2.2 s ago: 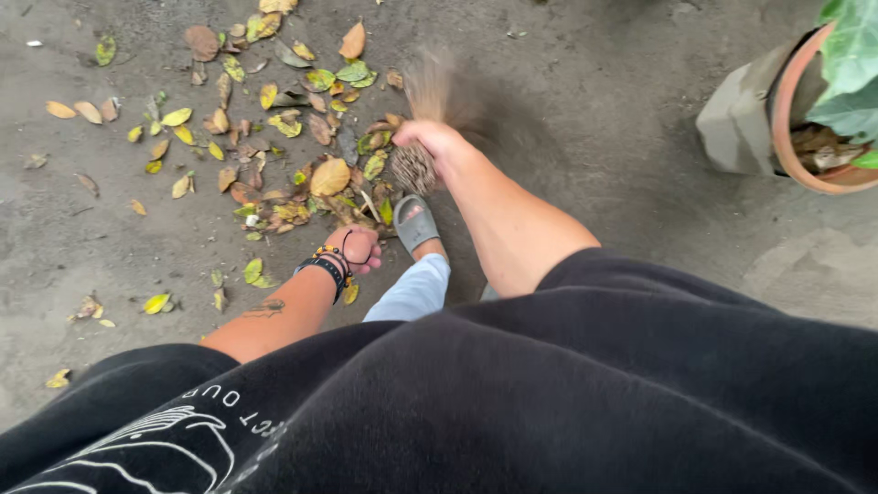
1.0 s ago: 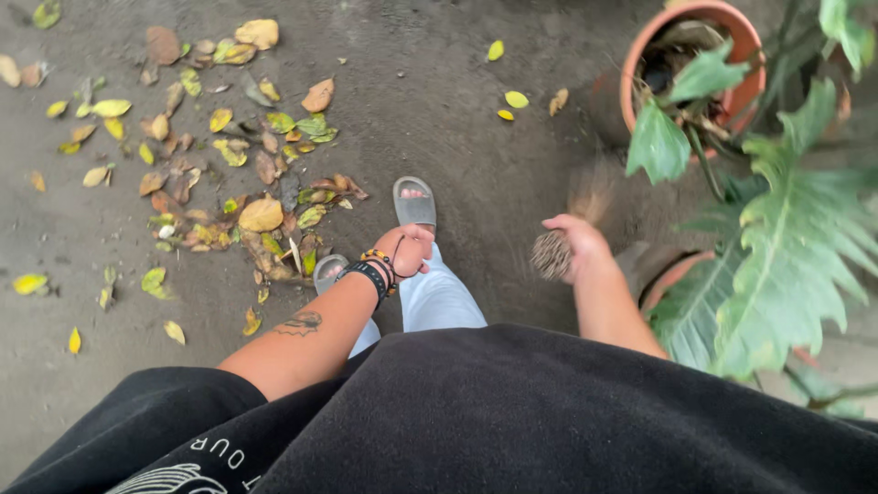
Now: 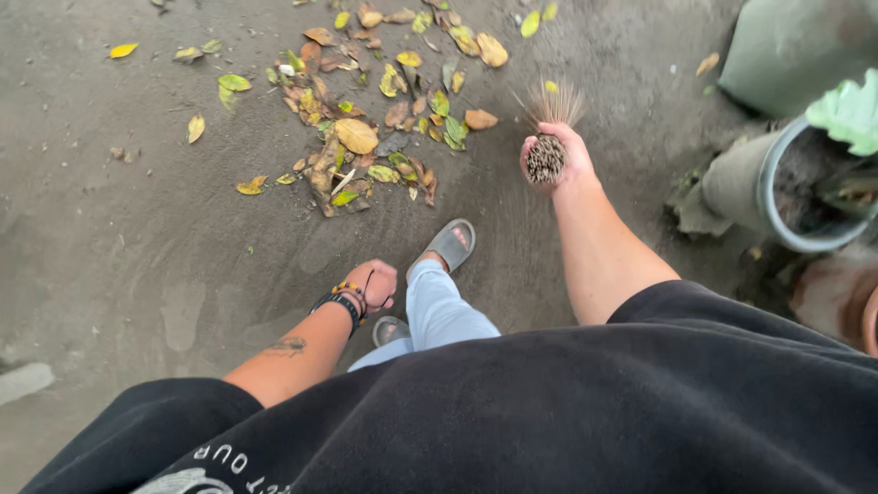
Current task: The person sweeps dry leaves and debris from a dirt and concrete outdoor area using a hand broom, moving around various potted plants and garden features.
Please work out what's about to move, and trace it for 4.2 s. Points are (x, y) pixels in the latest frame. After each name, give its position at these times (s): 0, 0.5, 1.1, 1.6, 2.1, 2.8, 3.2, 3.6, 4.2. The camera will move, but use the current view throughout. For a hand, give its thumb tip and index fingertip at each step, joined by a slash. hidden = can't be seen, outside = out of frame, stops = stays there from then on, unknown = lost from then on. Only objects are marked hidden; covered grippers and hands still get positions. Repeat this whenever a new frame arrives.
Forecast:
stick hand broom: (550, 126) (320, 272) (443, 111) (295, 272) outside (212, 66) (101, 166) outside outside
large pile of dry leaves: (370, 110) (383, 116) (376, 86) (410, 61) outside outside outside outside outside
left hand: (394, 280)/(397, 282) (305, 393)/(313, 386) (361, 319)/(367, 315) (329, 310)/(333, 307) (301, 286)/(303, 283) (197, 288)/(205, 283) (184, 283)/(190, 280) (169, 178)/(176, 180) (124, 127)/(137, 130)
right hand: (544, 128)/(540, 139) (346, 338)/(349, 337) (462, 127)/(466, 132) (317, 277)/(315, 275) (391, 63)/(395, 46) (229, 70)/(245, 78) (125, 177)/(139, 173) outside outside/(13, 31)

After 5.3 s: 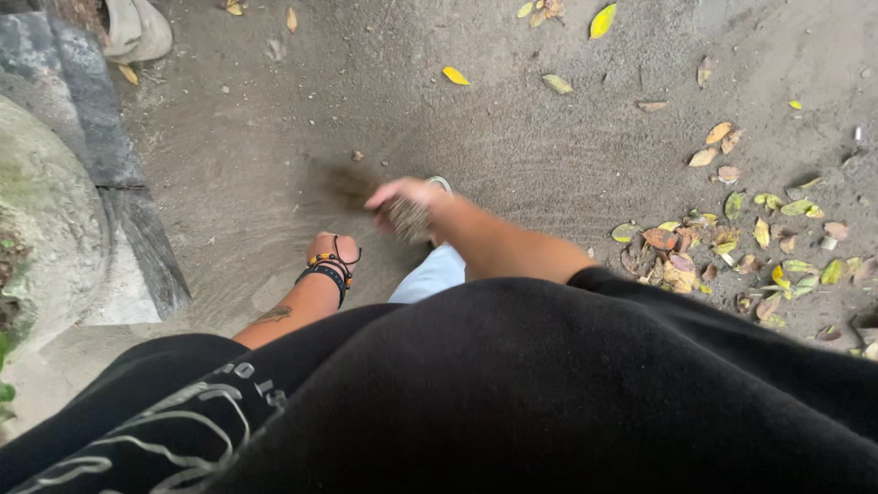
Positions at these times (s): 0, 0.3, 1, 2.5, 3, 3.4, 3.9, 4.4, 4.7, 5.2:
stick hand broom: (364, 195) (640, 84) (461, 19) outside outside outside outside outside outside outside
large pile of dry leaves: (727, 247) (682, 246) (745, 185) stops
left hand: (353, 249)/(351, 255) (365, 229)/(365, 231) (399, 153)/(401, 154) outside outside outside outside outside outside outside
right hand: (378, 199)/(381, 208) (622, 90)/(620, 100) (490, 20)/(492, 38) outside outside outside outside outside outside outside

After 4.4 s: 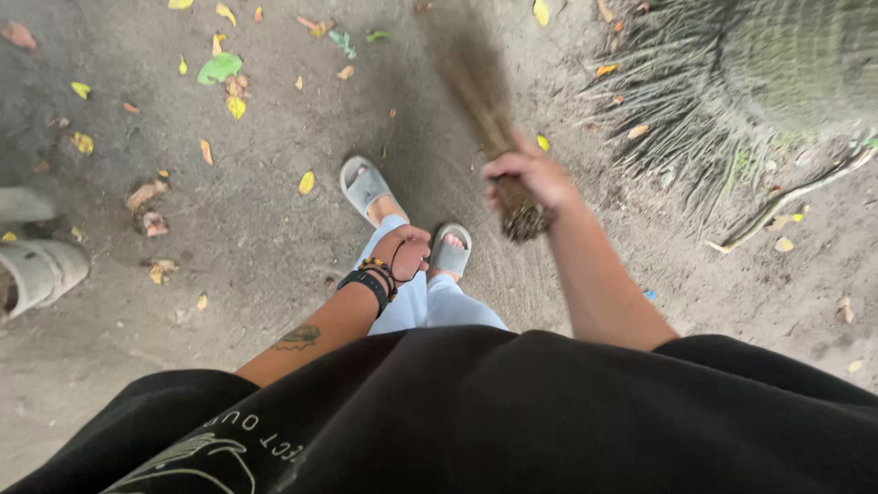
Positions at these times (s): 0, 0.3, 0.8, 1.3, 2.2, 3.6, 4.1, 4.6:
stick hand broom: (487, 121) (542, 49) outside (489, 87) outside outside outside (283, 71)
small scatter of leaves and debris: (219, 96) (219, 96) (219, 96) (219, 96) outside outside outside outside
left hand: (423, 244)/(427, 241) (396, 211)/(401, 207) (346, 170)/(352, 168) (341, 152)/(350, 155) (318, 154)/(328, 161) (276, 39)/(280, 39) (284, 100)/(300, 100) (321, 130)/(332, 129)
right hand: (497, 164)/(501, 135) (536, 57)/(538, 62) outside (475, 81)/(478, 87) (319, 35)/(323, 33) outside outside (259, 67)/(281, 67)

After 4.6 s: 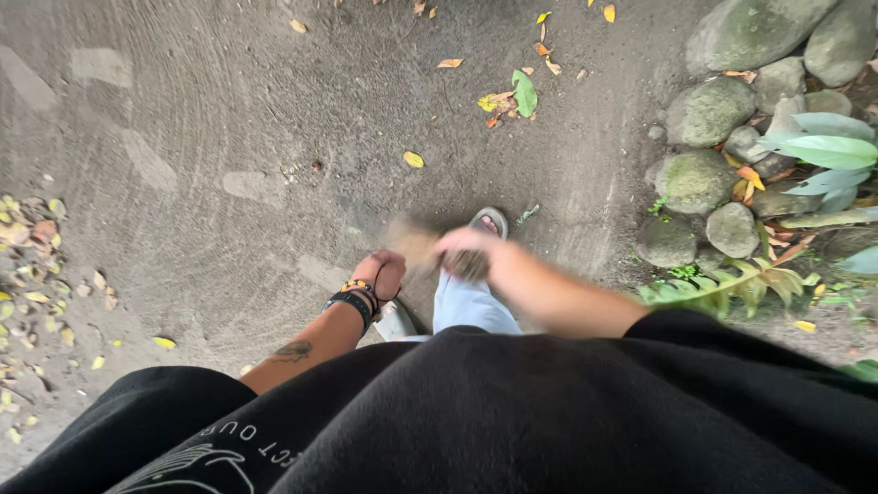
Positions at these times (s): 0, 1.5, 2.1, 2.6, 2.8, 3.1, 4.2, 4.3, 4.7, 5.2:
stick hand broom: (442, 250) (237, 196) (274, 48) outside outside outside outside outside outside outside
small scatter of leaves and debris: (510, 82) outside outside outside outside outside outside outside outside outside
left hand: (399, 266)/(403, 270) (266, 182)/(267, 180) (253, 204)/(260, 210) (221, 168)/(230, 175) (280, 114)/(287, 127) (316, 21)/(318, 42) outside outside outside outside
right hand: (446, 231)/(446, 246) (250, 196)/(260, 210) (275, 86)/(291, 72) outside outside outside outside outside outside outside

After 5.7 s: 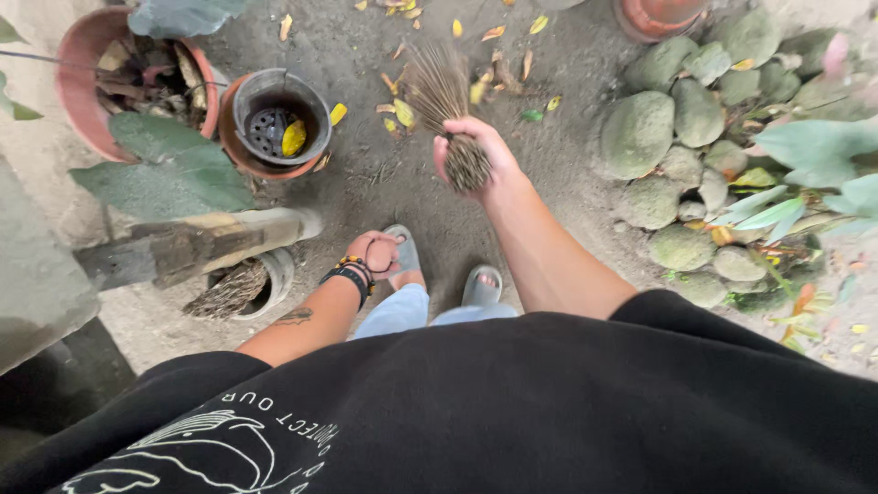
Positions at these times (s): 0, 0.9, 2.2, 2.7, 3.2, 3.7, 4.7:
stick hand broom: (451, 117) (592, 29) outside (482, 85) outside outside outside
small scatter of leaves and debris: (446, 75) outside outside outside outside outside outside
left hand: (399, 241)/(397, 243) (499, 139)/(497, 152) (526, 145)/(520, 141) (485, 166)/(492, 161) (482, 199)/(484, 197) (458, 209)/(469, 210) outside
right hand: (456, 125)/(452, 138) outside outside (484, 62)/(494, 70) outside outside outside

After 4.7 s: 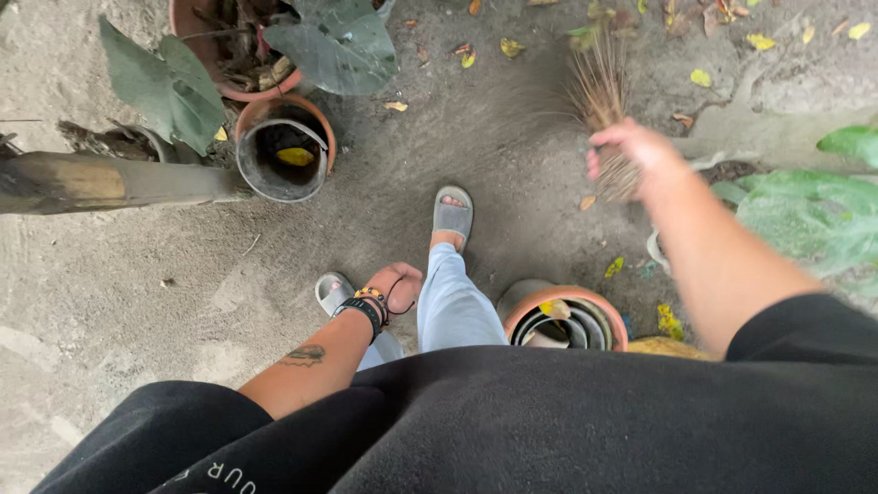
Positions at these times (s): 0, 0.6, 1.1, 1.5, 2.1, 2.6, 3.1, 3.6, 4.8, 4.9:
stick hand broom: (605, 113) (512, 45) (471, 137) (597, 118) (201, 400) outside outside outside outside outside
small scatter of leaves and debris: (679, 25) (694, 7) (706, 12) (706, 12) (706, 12) hidden hidden hidden hidden hidden
left hand: (413, 287)/(417, 278) (375, 292)/(380, 300) (404, 251)/(411, 244) (404, 245)/(408, 228) (205, 442)/(213, 411) outside outside outside outside outside
right hand: (585, 142)/(593, 132) (527, 30)/(527, 46) (501, 132)/(492, 146) (550, 155)/(557, 151) (229, 427)/(229, 372) outside outside outside outside outside

